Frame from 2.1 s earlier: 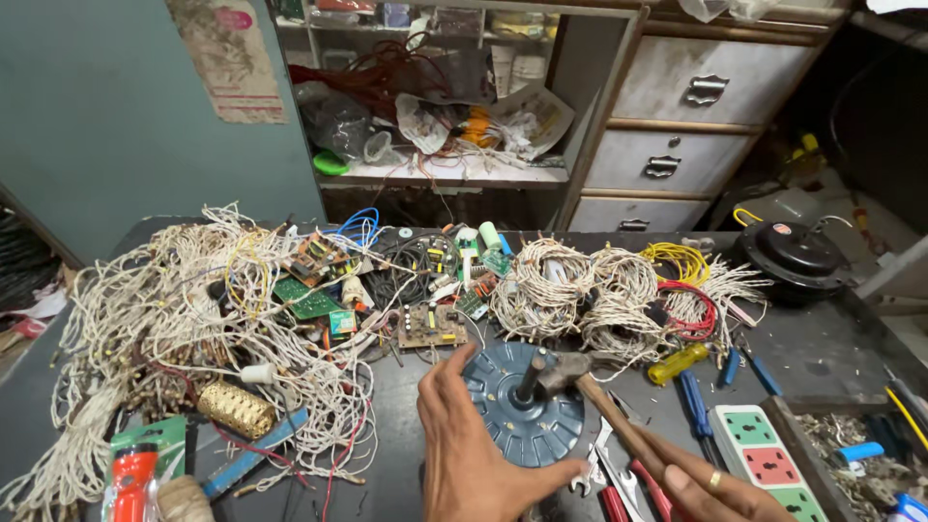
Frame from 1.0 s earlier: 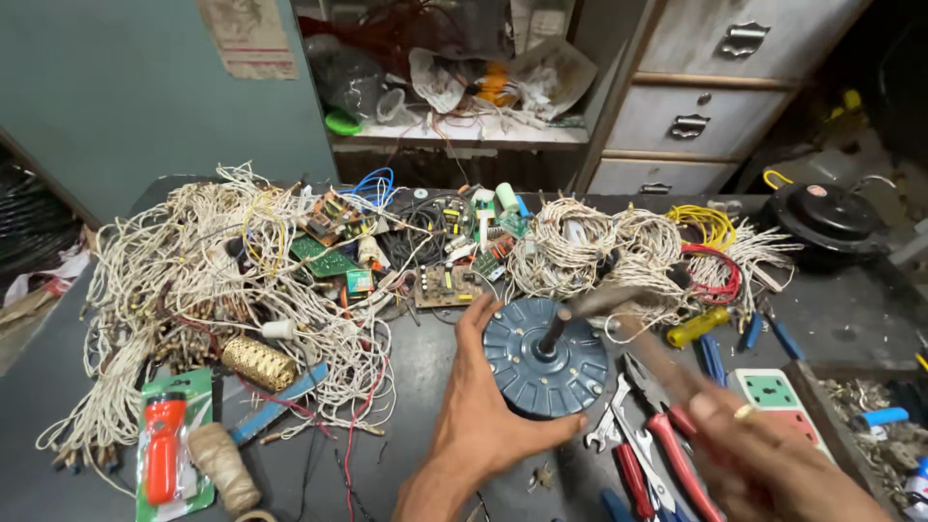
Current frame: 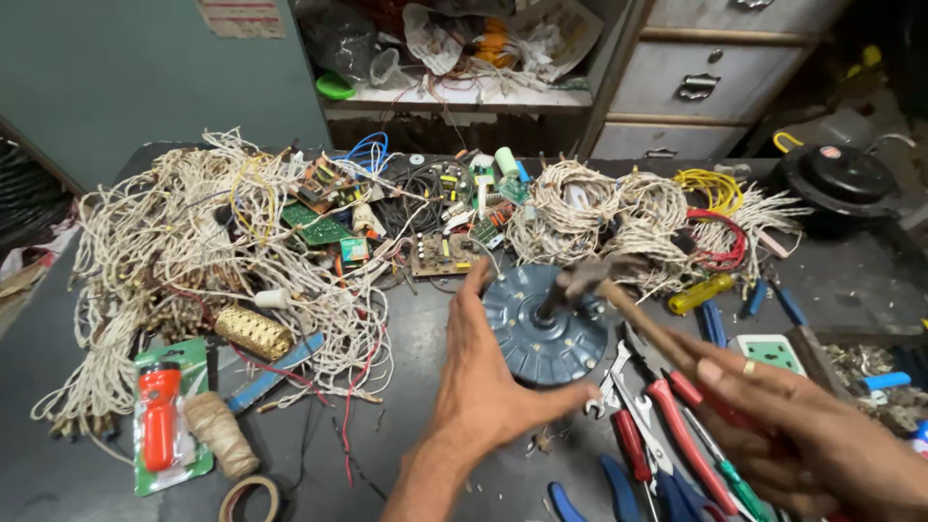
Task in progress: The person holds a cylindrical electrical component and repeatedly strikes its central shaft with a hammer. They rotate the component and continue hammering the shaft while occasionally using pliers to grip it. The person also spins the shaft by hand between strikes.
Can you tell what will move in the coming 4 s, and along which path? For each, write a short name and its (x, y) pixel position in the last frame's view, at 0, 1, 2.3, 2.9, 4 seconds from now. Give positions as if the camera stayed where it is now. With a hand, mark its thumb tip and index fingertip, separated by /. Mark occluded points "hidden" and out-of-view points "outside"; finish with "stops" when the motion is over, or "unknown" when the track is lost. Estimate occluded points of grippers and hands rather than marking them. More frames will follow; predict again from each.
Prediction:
hammer with wooden handle and red grip: (677, 357) (713, 339) hidden hidden (712, 297)
left hand: (592, 395)/(478, 261) (580, 386)/(481, 261) (583, 388)/(464, 261) (584, 392)/(465, 263) (554, 322)/(540, 301)
right hand: (711, 371)/(668, 346) (733, 354)/(731, 391) (558, 303)/(551, 275) (559, 196)/(523, 258) (749, 327)/(736, 282)

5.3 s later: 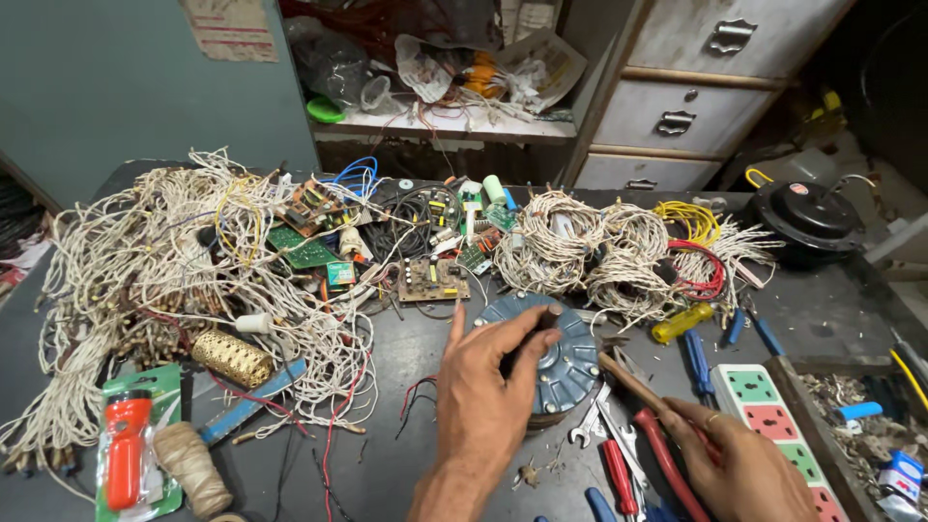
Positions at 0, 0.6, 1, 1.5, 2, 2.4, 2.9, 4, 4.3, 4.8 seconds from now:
round blue-grey electric motor with shaft: (548, 360) (522, 343) (533, 365) (531, 359) (531, 355) (528, 360) (525, 360) (514, 361) (533, 361) (545, 368)
left hand: (547, 336)/(548, 312) (535, 354)/(492, 284) (532, 365)/(469, 296) (534, 366)/(470, 292) (554, 396)/(470, 295) (568, 436)/(474, 298) (562, 433)/(474, 296) (555, 434)/(475, 294) (558, 425)/(475, 296) (561, 436)/(478, 297)
right hand: (670, 422)/(674, 401) (560, 283)/(530, 275) (573, 224)/(538, 297) (560, 329)/(542, 304) (548, 330)/(544, 300) (541, 330)/(552, 306) (537, 328)/(547, 305) (557, 256)/(545, 297) (530, 254)/(547, 308) (555, 213)/(515, 295)

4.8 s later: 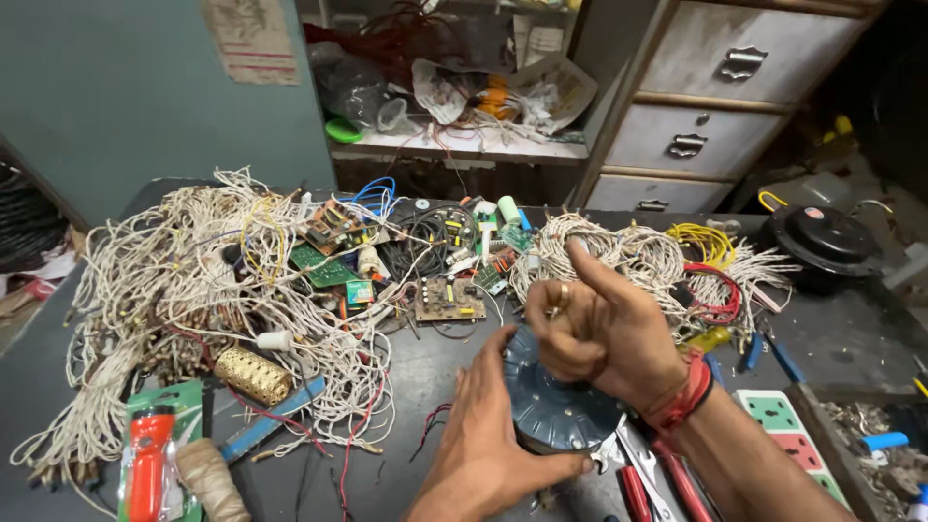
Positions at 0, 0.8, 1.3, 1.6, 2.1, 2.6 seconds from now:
right hand: (572, 242)/(533, 322) (575, 367)/(561, 341) (569, 367)/(568, 338) (574, 360)/(559, 332) (554, 376)/(575, 376) (578, 364)/(575, 330)

